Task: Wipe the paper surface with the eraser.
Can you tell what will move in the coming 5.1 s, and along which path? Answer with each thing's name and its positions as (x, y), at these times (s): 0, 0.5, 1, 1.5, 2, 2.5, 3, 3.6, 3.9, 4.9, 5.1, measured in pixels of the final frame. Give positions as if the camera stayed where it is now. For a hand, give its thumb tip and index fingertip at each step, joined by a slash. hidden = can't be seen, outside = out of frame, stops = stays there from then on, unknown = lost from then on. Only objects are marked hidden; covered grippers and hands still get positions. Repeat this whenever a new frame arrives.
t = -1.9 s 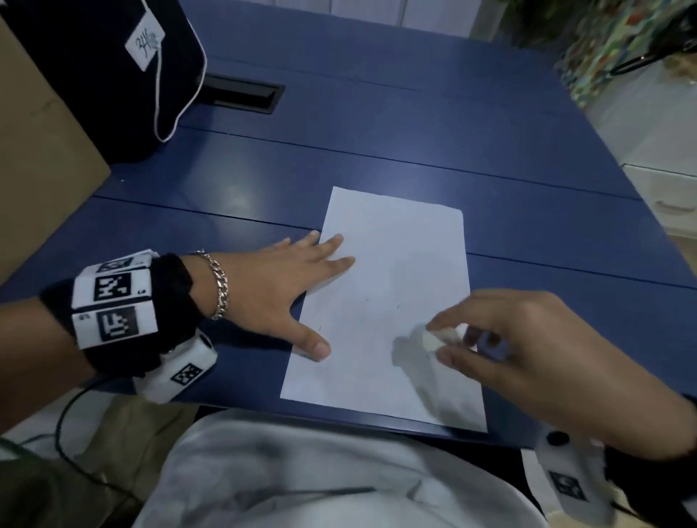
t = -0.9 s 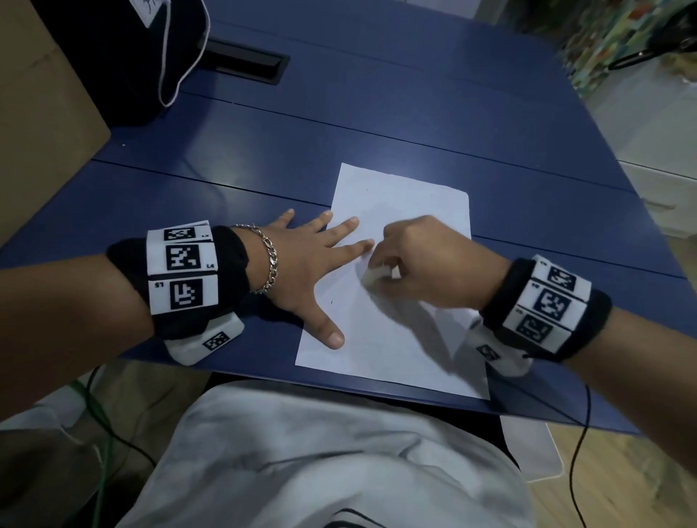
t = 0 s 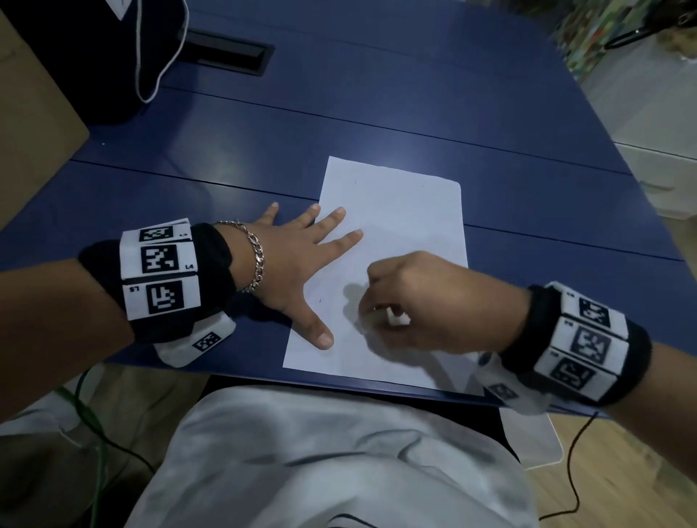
white sheet of paper: (387, 267) (388, 265) (384, 270) (385, 269) (393, 252) stops
white eraser: (379, 317) (426, 271) (449, 296) (444, 283) (400, 282) (323, 319) (327, 288) (331, 274) (335, 278) (338, 282) (349, 268)
left hand: (326, 347)/(355, 231) (339, 322)/(361, 210) (284, 313)/(312, 202) (296, 352)/(328, 240) (320, 354)/(341, 241) (321, 355)/(335, 234) stops
right hand: (384, 330)/(389, 329) (427, 284)/(423, 282) (449, 313)/(446, 299) (444, 301)/(438, 285) (402, 291)/(402, 285) (333, 320)/(346, 327) (334, 297)/(339, 299) (333, 284)/(335, 281) (339, 288)/(342, 283) (342, 287)/(350, 289) (353, 280)/(361, 281)

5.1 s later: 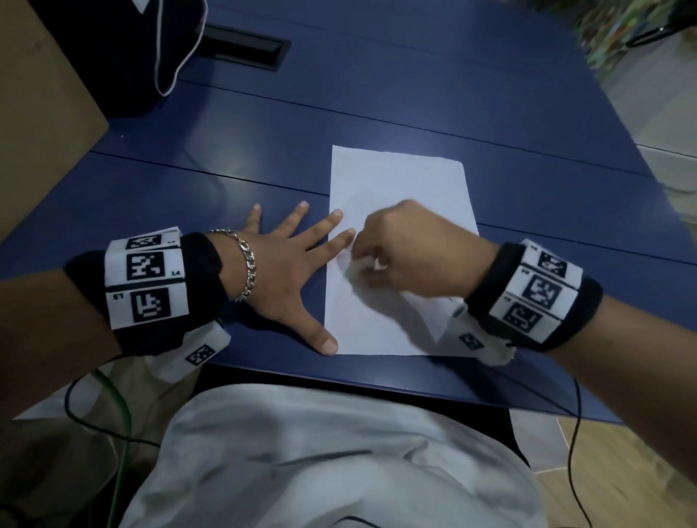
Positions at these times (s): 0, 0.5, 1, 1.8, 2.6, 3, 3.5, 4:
white sheet of paper: (405, 246) (408, 249) (403, 250) (372, 249) (361, 248) (361, 249) (360, 249) (355, 251)
white eraser: (362, 265) (555, 288) (518, 341) (486, 325) (454, 271) (467, 255) (488, 233) (470, 258)
left hand: (333, 354)/(348, 232) (338, 277)/(359, 180) (343, 272)/(375, 226) (422, 338)/(432, 249) (447, 323)/(439, 224) (448, 327)/(438, 224) (440, 331)/(436, 221) (445, 325)/(447, 225)
right hand: (365, 277)/(373, 278) (554, 293)/(550, 287) (511, 356)/(514, 350) (486, 330)/(484, 322) (460, 276)/(463, 282) (471, 263)/(472, 268) (494, 240)/(483, 237) (470, 263)/(462, 264)

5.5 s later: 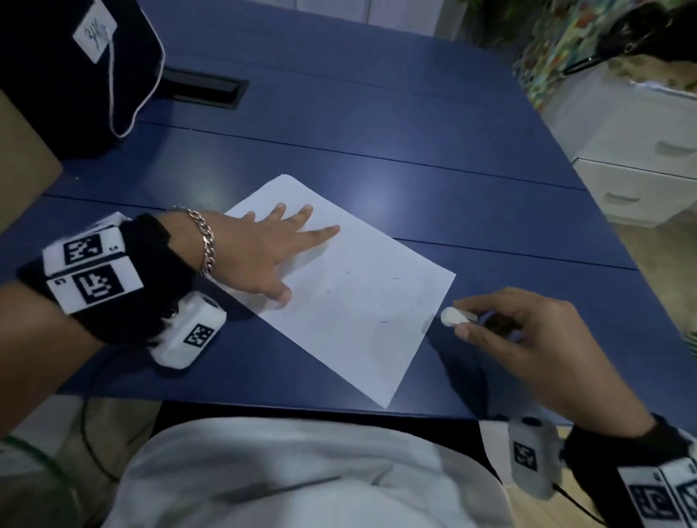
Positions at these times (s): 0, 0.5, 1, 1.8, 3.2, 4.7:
white sheet of paper: (327, 280) (332, 281) (331, 308) (330, 303) (330, 269) (303, 286)
white eraser: (456, 318) (476, 331) (478, 337) (461, 338) (400, 326) (411, 303)
left hand: (291, 299)/(337, 225) (276, 307)/(254, 239) (271, 283)/(271, 193) (269, 383)/(320, 291) (338, 399)/(377, 282) (375, 366)/(399, 268)
right hand: (459, 335)/(453, 318) (481, 351)/(475, 338) (487, 362)/(480, 341) (465, 362)/(459, 341) (400, 320)/(416, 335) (414, 303)/(418, 307)

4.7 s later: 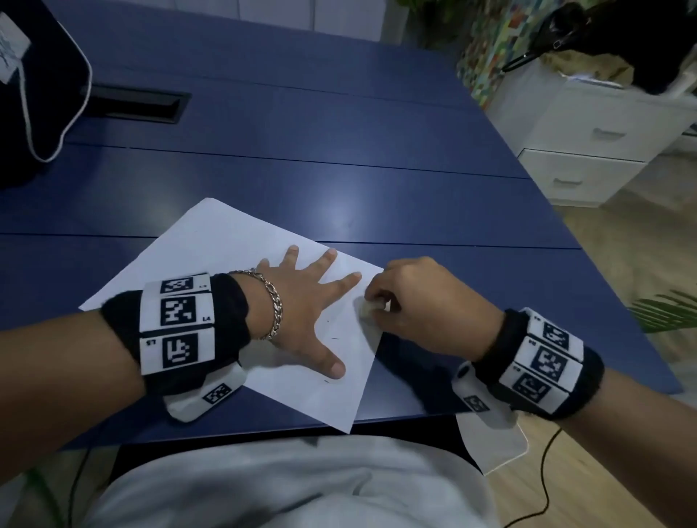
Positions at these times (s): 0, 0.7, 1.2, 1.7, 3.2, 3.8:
white eraser: (371, 307) (376, 297) (359, 338) (421, 281) (380, 310) (349, 324)
left hand: (342, 376)/(357, 272) (344, 378)/(358, 273) (341, 378)/(357, 274) (317, 398)/(346, 283) (305, 409)/(339, 282) (307, 409)/(339, 279)
right hand: (373, 307)/(379, 310) (383, 299)/(395, 306) (371, 342)/(385, 345) (420, 284)/(423, 279) (381, 313)/(385, 313) (358, 328)/(370, 332)

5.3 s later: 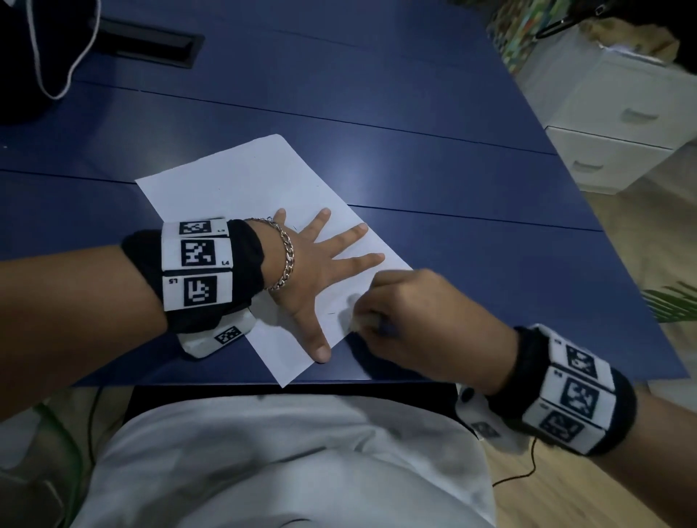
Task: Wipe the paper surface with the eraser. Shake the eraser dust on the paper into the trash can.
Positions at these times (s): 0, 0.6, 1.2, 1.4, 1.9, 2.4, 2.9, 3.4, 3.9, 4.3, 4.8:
white sheet of paper: (278, 246) (277, 247) (278, 248) (277, 249) (279, 251) (280, 257) (289, 254) (289, 257) (289, 287) (277, 312) (300, 434)
white eraser: (364, 322) (402, 281) (455, 247) (440, 301) (386, 295) (432, 275) (442, 267) stops
left hand: (319, 366)/(378, 254) (320, 365)/(378, 254) (306, 367)/(376, 256) (299, 328)/(353, 216) (192, 177)/(181, 151) (202, 202)/(213, 163) (224, 162)/(207, 140) (235, 177)/(220, 152) (229, 201)/(213, 183) (201, 219)/(195, 177) (149, 403)/(172, 351)
right hand: (377, 326)/(389, 334) (408, 284)/(426, 294) (456, 244)/(458, 257) (450, 306)/(442, 306) (387, 314)/(384, 304) (435, 275)/(439, 281) (439, 261)/(448, 269) (346, 400)/(329, 349) (357, 404)/(337, 382) (387, 412)/(369, 395) (463, 462)/(451, 460)

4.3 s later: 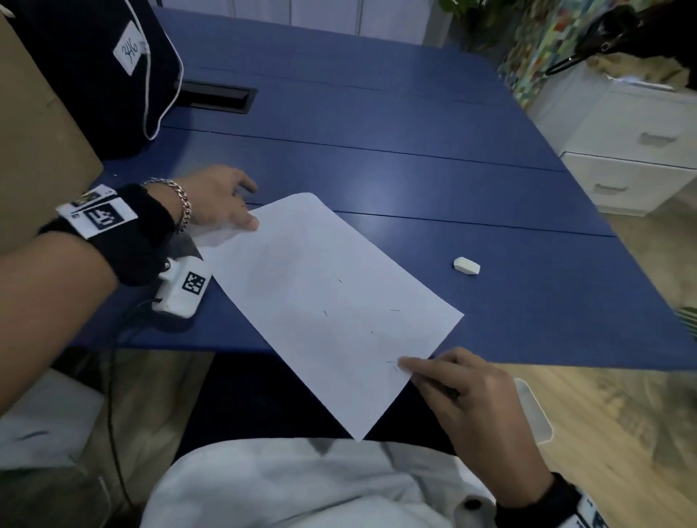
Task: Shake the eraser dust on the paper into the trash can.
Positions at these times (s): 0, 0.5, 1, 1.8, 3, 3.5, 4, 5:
white sheet of paper: (321, 299) (345, 392) (430, 479) (478, 418) (480, 392) (492, 394) (489, 388) (471, 408)
left hand: (259, 226)/(254, 195) (230, 355)/(242, 322) (333, 484)/(366, 440) (434, 397)/(446, 396) (466, 393)/(456, 387) (477, 400)/(465, 389) (459, 385)/(466, 379) (461, 386)/(451, 394)
right hand: (418, 381)/(402, 363) (488, 420)/(478, 420) (565, 501)/(572, 472) (538, 448)/(527, 433) (501, 433)/(505, 421) (498, 449)/(503, 436) (508, 434)/(504, 435) (524, 432)/(522, 421)

